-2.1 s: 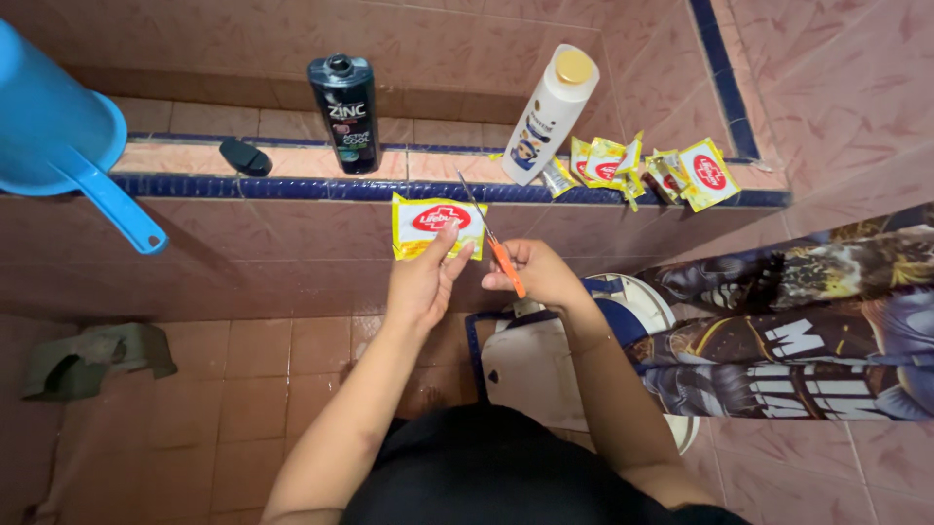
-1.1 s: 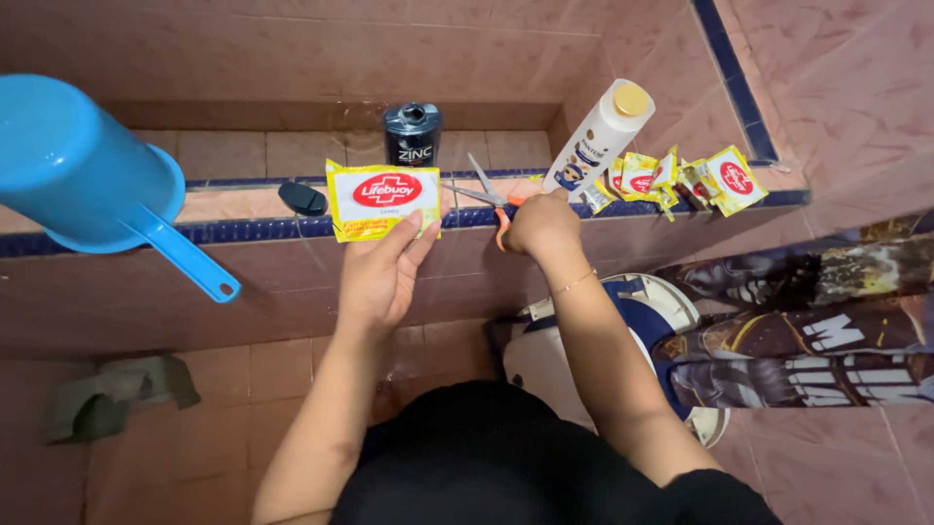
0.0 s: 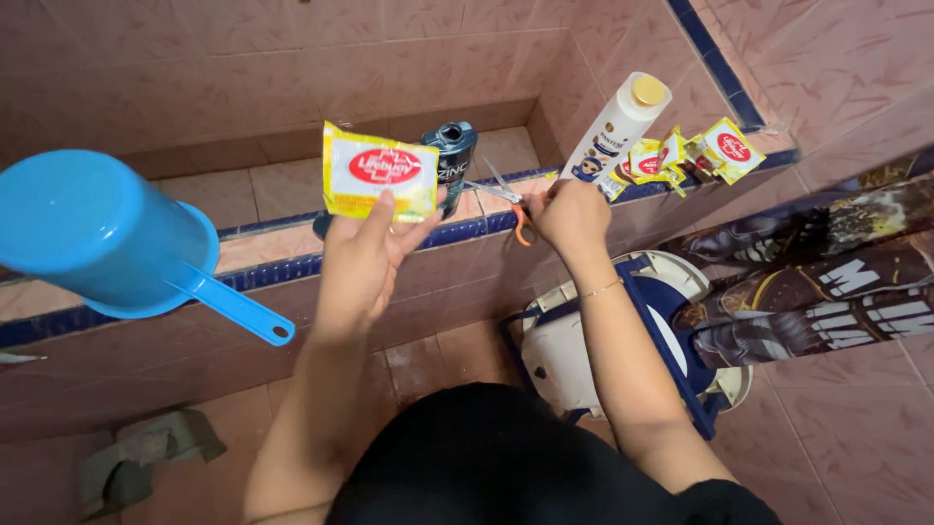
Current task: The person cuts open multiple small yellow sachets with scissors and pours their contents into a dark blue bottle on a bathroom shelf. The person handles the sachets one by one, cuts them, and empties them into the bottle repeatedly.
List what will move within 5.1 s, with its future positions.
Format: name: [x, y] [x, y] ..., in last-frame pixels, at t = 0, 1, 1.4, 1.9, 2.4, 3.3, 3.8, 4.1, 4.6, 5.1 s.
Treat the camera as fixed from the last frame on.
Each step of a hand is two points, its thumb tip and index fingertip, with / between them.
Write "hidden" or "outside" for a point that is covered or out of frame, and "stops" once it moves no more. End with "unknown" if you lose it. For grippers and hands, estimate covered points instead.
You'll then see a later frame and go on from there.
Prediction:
yellow Lifebuoy sachet: [381, 175] [450, 77] [463, 83] [462, 84] [460, 86] [461, 91] stops
left hand: [384, 192]/[401, 172] [427, 70]/[423, 69] [439, 89]/[428, 78] [440, 88]/[431, 77] [441, 89]/[433, 77] [443, 91]/[435, 76] [448, 112]/[444, 84] [446, 111]/[453, 75] [436, 101]/[444, 64] [435, 108]/[437, 85]
right hand: [527, 195]/[549, 199] [454, 80]/[456, 79] [457, 94]/[458, 90] [447, 101]/[453, 93] [446, 105]/[452, 98] [458, 116]/[456, 104] [453, 115]/[453, 103] [461, 113]/[459, 100] [475, 105]/[469, 96] [467, 109]/[465, 100]

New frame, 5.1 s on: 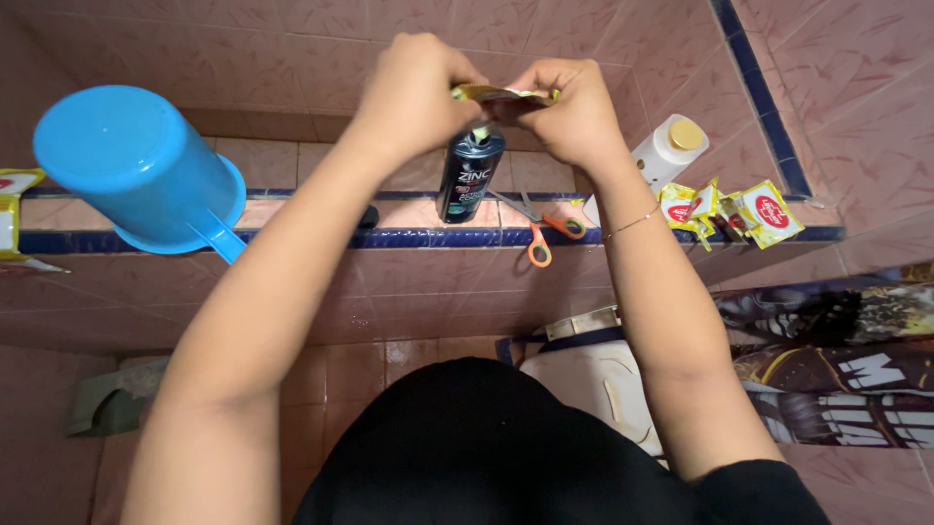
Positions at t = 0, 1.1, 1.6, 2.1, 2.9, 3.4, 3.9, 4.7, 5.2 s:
yellow Lifebuoy sachet: [505, 101] [505, 103] [494, 98] [499, 96] [493, 92] [489, 82] [493, 75] [490, 81] [494, 96]
left hand: [474, 105]/[480, 83] [467, 103]/[456, 105] [492, 128]/[475, 109] [492, 125]/[475, 117] [494, 136]/[476, 111] [492, 128]/[488, 63] [490, 115]/[488, 68] [499, 125]/[459, 150] [481, 180]/[477, 146]
right hand: [506, 113]/[506, 104] [502, 117]/[505, 93] [497, 99]/[489, 88] [517, 84]/[492, 71] [509, 91]/[483, 79] [513, 62]/[502, 47] unknown

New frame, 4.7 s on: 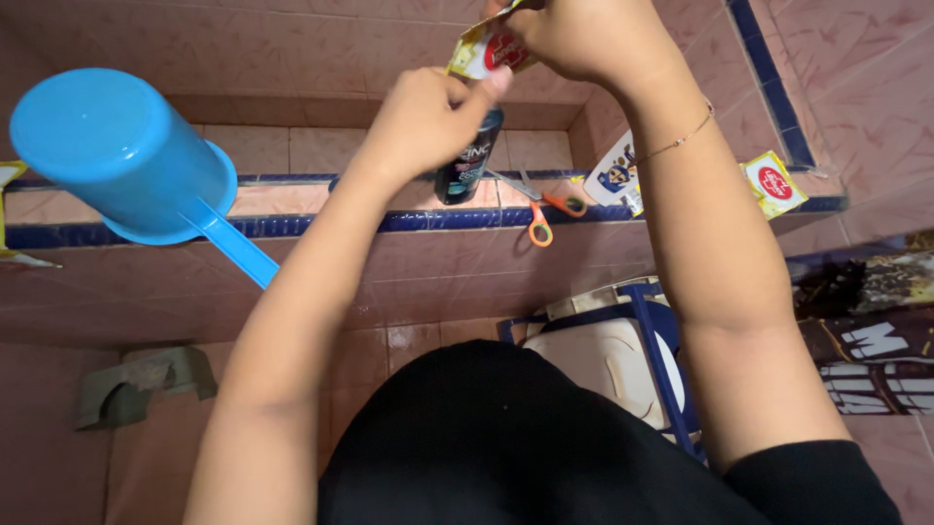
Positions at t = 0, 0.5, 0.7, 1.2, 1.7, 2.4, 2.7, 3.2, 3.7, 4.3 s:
yellow Lifebuoy sachet: [492, 48] [497, 64] [506, 65] [538, 78] [503, 97] [523, 140] [536, 178] [521, 157] [513, 114] [501, 43]
left hand: [502, 95]/[461, 124] [485, 155]/[479, 120] [490, 160]/[483, 125] [497, 156]/[475, 103] [512, 118]/[515, 131] [508, 142]/[519, 150] [516, 173]/[508, 187] [513, 142]/[511, 136] [485, 106]/[480, 111] [487, 29]/[497, 52]
right hand: [506, 14]/[502, 6] [514, 40]/[506, 25] [518, 43]/[514, 31] [547, 61]/[549, 53] [526, 132]/[525, 116] [539, 152]/[537, 141] [546, 161]/[538, 161] [537, 145]/[531, 143] [556, 125]/[531, 91] [539, 66]/[513, 24]

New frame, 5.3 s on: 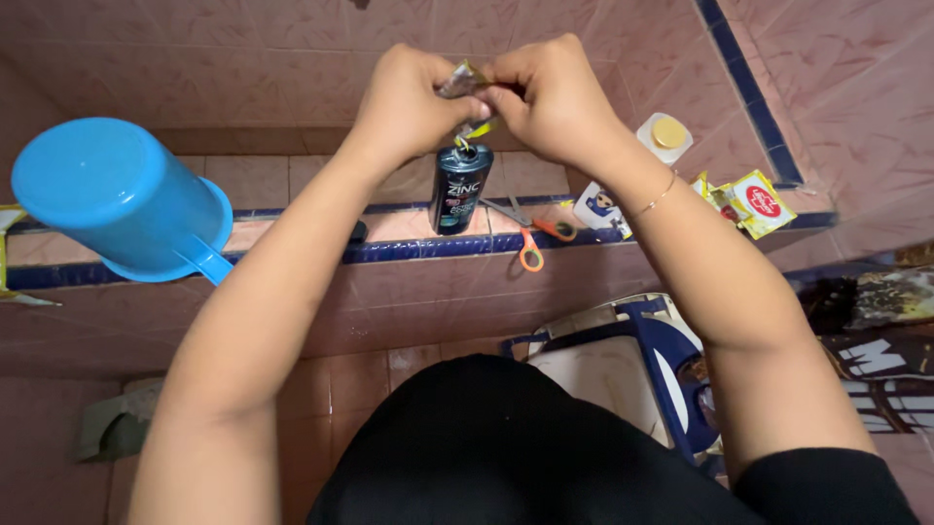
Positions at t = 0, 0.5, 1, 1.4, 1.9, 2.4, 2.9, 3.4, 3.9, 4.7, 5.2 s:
orange-handled scissors: [527, 226] [527, 226] [527, 226] [527, 226] [527, 226] [527, 226] [527, 226] [527, 226] [527, 226] [527, 226] [498, 226]
yellow Lifebuoy sachet: [468, 99] [480, 91] [487, 89] [489, 91] [497, 95] [539, 102] [617, 264] [834, 194] [798, 181] stops
left hand: [484, 112]/[476, 95] [482, 119]/[469, 113] [481, 122]/[464, 116] [481, 128]/[457, 123] [474, 153]/[466, 140] [471, 152]/[463, 129] [606, 263]/[601, 255] [759, 256]/[758, 235] [711, 228]/[743, 226] [474, 342]/[472, 328] [458, 301]/[451, 289]
right hand: [489, 90]/[484, 79] [494, 90]/[492, 83] [500, 85]/[501, 81] [506, 87]/[507, 85] [514, 93]/[518, 91] [551, 113]/[547, 128] [633, 272]/[631, 267] [836, 221]/[854, 209] [799, 222]/[816, 210] [528, 329]/[536, 313] [497, 264]/[523, 236]

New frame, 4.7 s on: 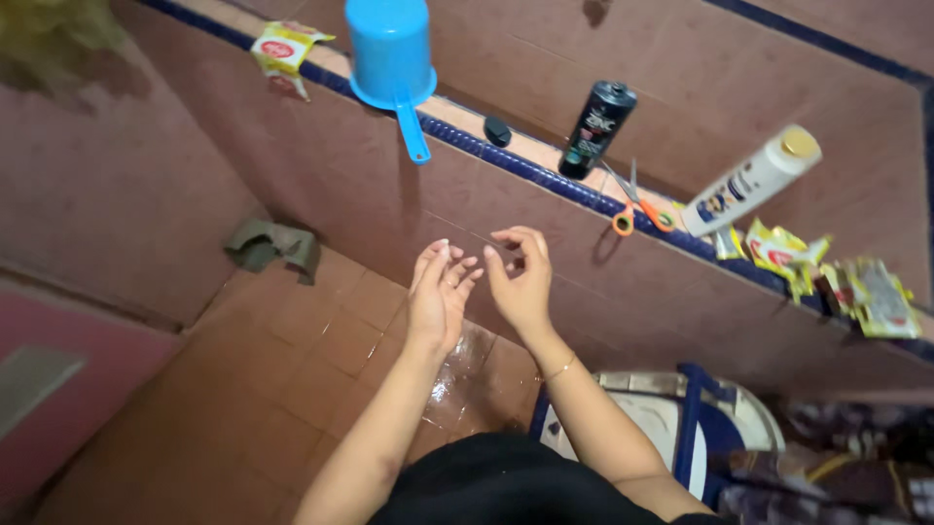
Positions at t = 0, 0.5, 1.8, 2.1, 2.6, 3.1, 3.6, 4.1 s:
orange-handled scissors: [635, 204] [490, 183] [161, 208] [101, 158] [111, 135] [78, 121] [95, 129] [73, 125]
yellow Lifebuoy sachet: [286, 85] [286, 85] [286, 85] [286, 85] [44, 130] [44, 134] [61, 139] [79, 148]
left hand: [440, 250]/[443, 241] [444, 232]/[442, 225] [152, 208]/[168, 192] [55, 137]/[67, 140] [69, 139]/[84, 132] [60, 143]/[68, 136] [69, 141]/[80, 139] [77, 144]/[90, 142]
right hand: [489, 250]/[498, 236] [483, 204]/[512, 184] [208, 235]/[206, 218] [148, 189]/[159, 187] [143, 154]/[158, 163] [100, 138]/[129, 144] [111, 146]/[143, 148] [86, 144]/[121, 144]

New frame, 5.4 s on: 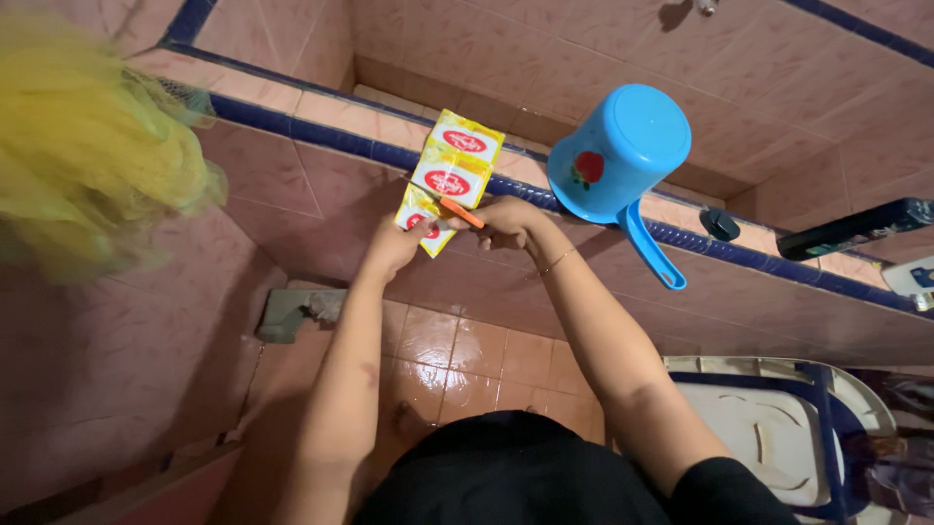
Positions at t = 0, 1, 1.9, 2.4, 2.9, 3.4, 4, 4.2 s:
orange-handled scissors: [445, 203] [444, 199] [566, 278] [739, 366] [838, 420] outside [901, 280] [920, 279]
yellow Lifebuoy sachet: [426, 223] [417, 215] [501, 247] [686, 333] [798, 395] [860, 318] [929, 190] outside
left hand: [430, 222]/[432, 219] [423, 216]/[424, 217] [507, 247]/[506, 234] [698, 336]/[694, 317] [813, 403]/[803, 383] [880, 332]/[869, 313] outside/[933, 190] outside
right hand: [451, 222]/[449, 221] [447, 217]/[444, 216] [558, 313]/[568, 305] [721, 404]/[742, 397] [825, 461]/[837, 454] [921, 362]/[919, 391] [894, 304]/[907, 322] [910, 302]/[925, 316]

